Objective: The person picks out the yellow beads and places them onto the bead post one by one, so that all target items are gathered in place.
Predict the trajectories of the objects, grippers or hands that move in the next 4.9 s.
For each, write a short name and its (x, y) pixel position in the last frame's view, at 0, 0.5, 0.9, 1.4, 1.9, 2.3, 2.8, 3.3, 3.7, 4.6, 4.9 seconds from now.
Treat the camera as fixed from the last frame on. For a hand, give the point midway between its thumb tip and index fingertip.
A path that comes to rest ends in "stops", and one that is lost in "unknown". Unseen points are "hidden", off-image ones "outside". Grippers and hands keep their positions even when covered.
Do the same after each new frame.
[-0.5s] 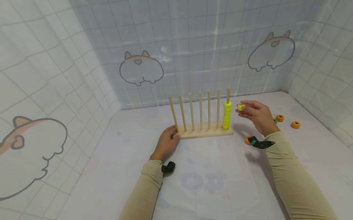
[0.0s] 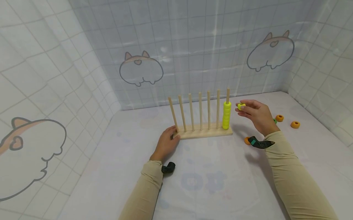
yellow bead: (241, 106) (242, 105) (244, 101) (239, 97) (238, 92) (236, 89) (234, 87) (232, 85) (230, 85) stops
right hand: (235, 104) (235, 102) (238, 100) (235, 95) (233, 90) (232, 87) (230, 84) (229, 82) (226, 82) (223, 83) (223, 83)

